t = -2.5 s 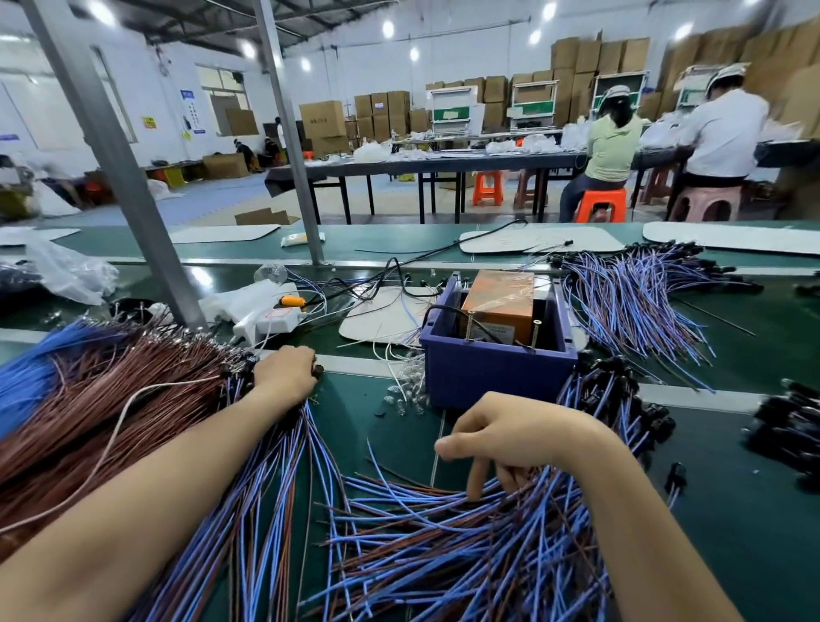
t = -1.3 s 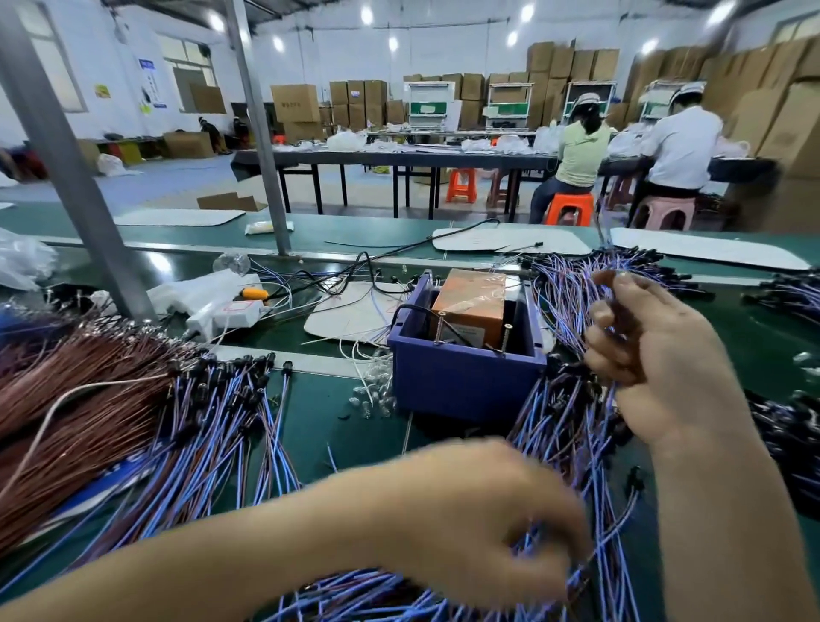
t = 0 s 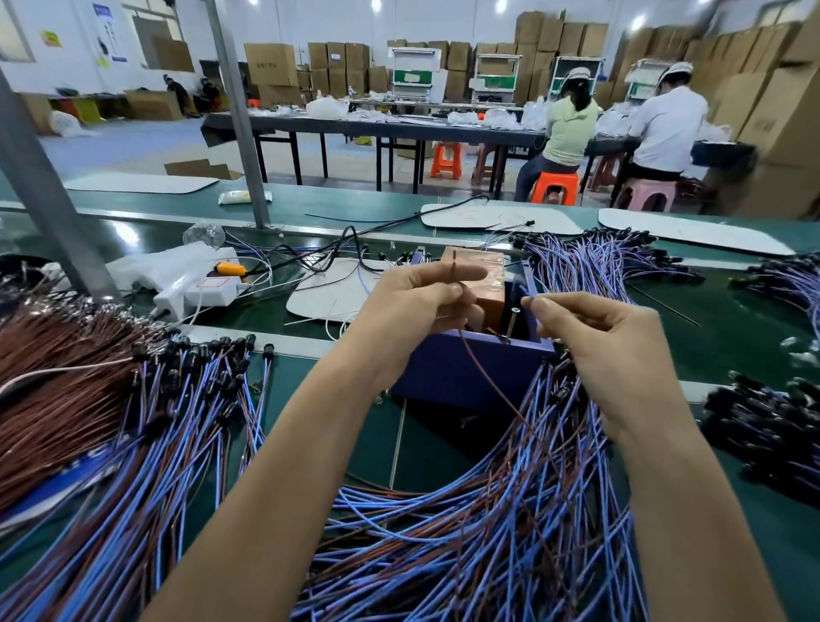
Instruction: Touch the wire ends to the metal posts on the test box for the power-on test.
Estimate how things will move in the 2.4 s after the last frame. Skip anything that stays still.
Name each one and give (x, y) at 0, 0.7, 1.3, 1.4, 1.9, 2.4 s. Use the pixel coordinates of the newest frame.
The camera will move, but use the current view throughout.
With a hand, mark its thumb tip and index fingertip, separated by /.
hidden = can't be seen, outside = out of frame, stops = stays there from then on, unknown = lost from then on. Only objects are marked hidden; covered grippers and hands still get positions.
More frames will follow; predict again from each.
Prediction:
blue and brown wire pair with black lamp socket: (502, 395) (445, 427) (434, 440) (431, 448) (431, 460) (434, 463)
left hand: (454, 292)/(489, 279) (444, 265)/(464, 284) (429, 289)/(450, 302) (432, 297)/(440, 299) (425, 309)/(429, 314) (423, 309)/(427, 314)
right hand: (528, 294)/(528, 297) (526, 308)/(534, 306) (541, 328)/(527, 319) (533, 333)/(529, 328) (535, 331)/(529, 329) (539, 337)/(534, 337)

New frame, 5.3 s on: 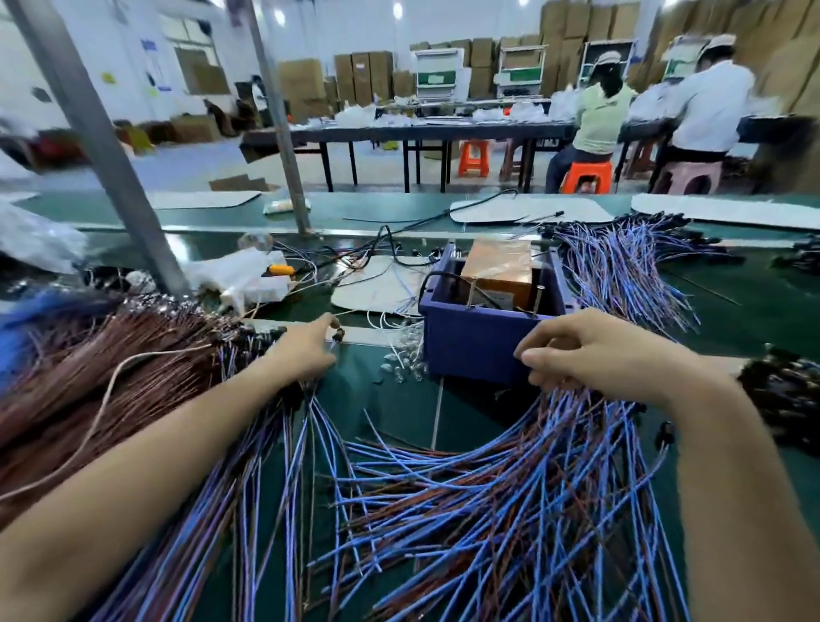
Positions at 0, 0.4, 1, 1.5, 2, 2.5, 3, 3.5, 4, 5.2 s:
blue and brown wire pair with black lamp socket: (316, 408) (444, 339) (605, 337) (562, 328) (551, 339) (522, 372) (478, 411) (459, 431) (461, 429) (475, 426)
left hand: (330, 352)/(336, 328) (532, 243)/(551, 228) (580, 362)/(580, 369) (541, 262)/(549, 264) (537, 250)/(539, 253) (502, 239)/(518, 242) (460, 288)/(456, 277) (455, 304)/(459, 302) (460, 291)/(468, 294) (453, 300)/(454, 300)
right hand: (521, 352)/(517, 364) (521, 253)/(461, 290) (615, 248)/(619, 250) (553, 269)/(556, 267) (543, 270)/(541, 268) (573, 278)/(566, 282) (568, 301)/(561, 304) (560, 299)/(555, 303) (560, 297)/(555, 303) (558, 300)/(559, 308)

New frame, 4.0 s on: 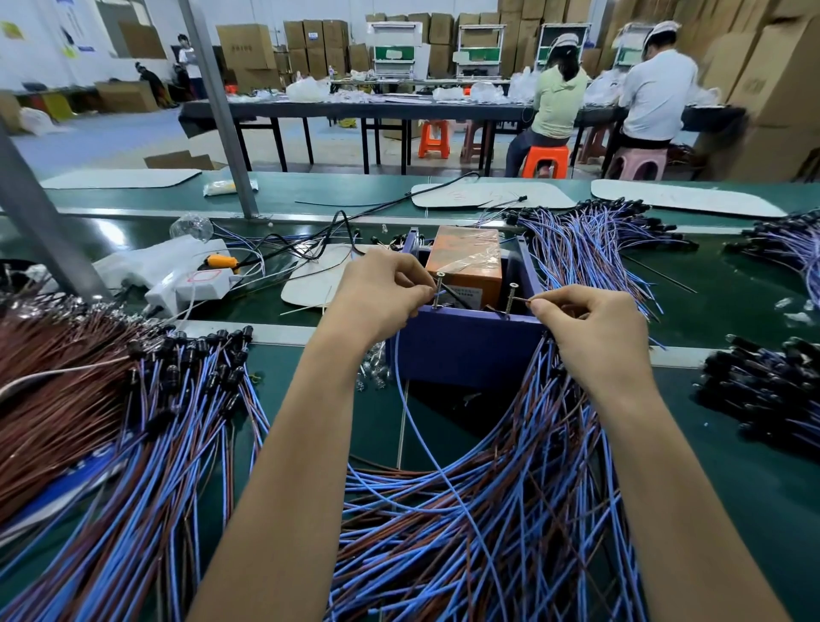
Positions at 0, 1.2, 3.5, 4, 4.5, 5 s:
blue and brown wire pair with black lamp socket: hidden hidden hidden (273, 477) (257, 433) (417, 390)
left hand: (424, 290)/(433, 293) (416, 300)/(418, 300) unknown

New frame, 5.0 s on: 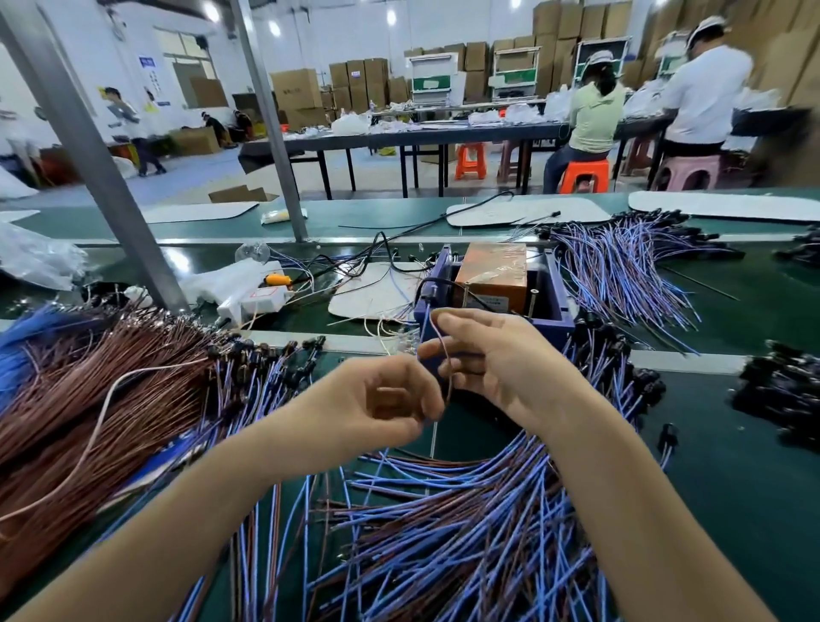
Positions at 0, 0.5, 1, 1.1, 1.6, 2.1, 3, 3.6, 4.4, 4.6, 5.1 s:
blue and brown wire pair with black lamp socket: (446, 378) (417, 389) (479, 329) (532, 370) (561, 414) (567, 471) (531, 303) (535, 385) (540, 404) stops
left hand: (422, 433)/(439, 415) (424, 308)/(453, 260) (493, 225)/(561, 285) (542, 326)/(555, 430) (512, 529)/(549, 554) (563, 533)/(570, 528) (436, 246)/(451, 234) (427, 270)/(451, 291) (421, 308)/(433, 331) (420, 303)/(431, 325) (429, 309)/(441, 330)
right hand: (435, 316)/(422, 321) (458, 328)/(454, 313) (478, 327)/(461, 316) (505, 304)/(483, 294) (533, 310)/(522, 328) (449, 433)/(475, 457) (563, 322)/(579, 351) (597, 330)/(579, 341) (632, 335)/(609, 347) (623, 335)/(599, 349) (609, 337)/(591, 351)

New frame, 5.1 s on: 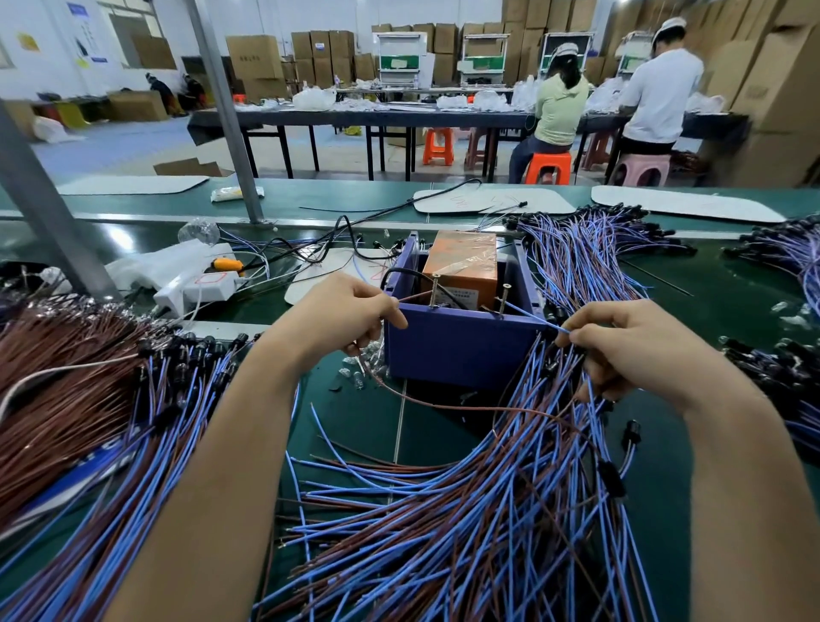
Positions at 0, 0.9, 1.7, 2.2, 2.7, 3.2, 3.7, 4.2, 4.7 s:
blue and brown wire pair with black lamp socket: (512, 409) (523, 417) (520, 421) (491, 322) (469, 327) (537, 402) hidden hidden hidden
blue and brown wire pair with black lamp socket: (289, 428) (289, 428) (289, 428) (289, 428) (289, 428) (289, 428) (269, 453) (576, 373) (584, 324)
left hand: (393, 303)/(407, 326) (412, 302)/(428, 323) (413, 311)/(425, 331) (408, 333)/(428, 346) (407, 321)/(426, 350) (522, 406)/(540, 414) (302, 393)/(294, 358) (542, 354)/(558, 344) (568, 370)/(541, 383)
right hand: (580, 335)/(562, 350) (586, 342)/(572, 356) (585, 341)/(570, 357) (649, 250)/(629, 256) (518, 415)/(486, 421) (516, 356)/(518, 384) (509, 369)/(502, 376) (474, 268)/(435, 275) (575, 249)/(543, 237)

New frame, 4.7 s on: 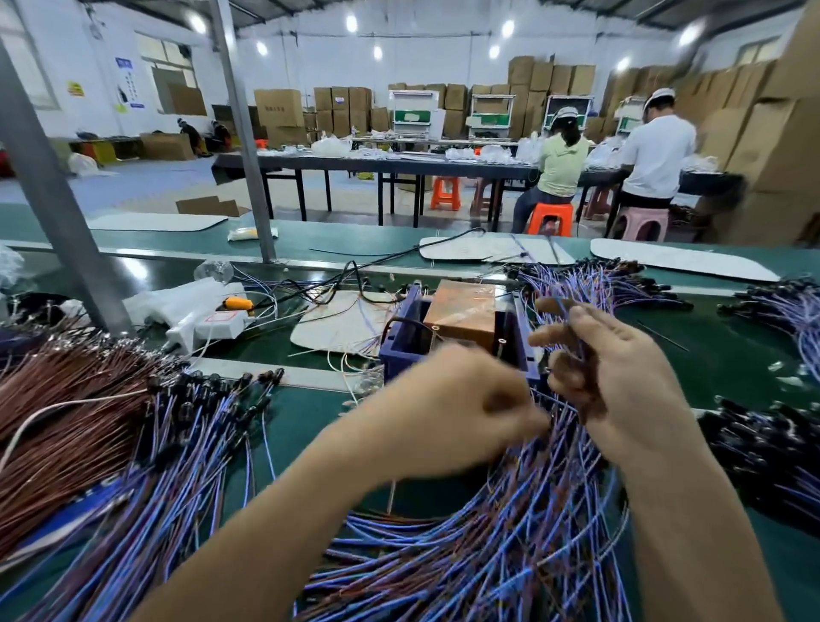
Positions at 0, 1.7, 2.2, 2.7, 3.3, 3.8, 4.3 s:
blue and brown wire pair with black lamp socket: (564, 391) (409, 492) hidden hidden (485, 463) stops
left hand: (556, 429)/(532, 440) (423, 297)/(425, 295) unknown
right hand: (565, 311)/(536, 299) (568, 343)/(557, 327) unknown

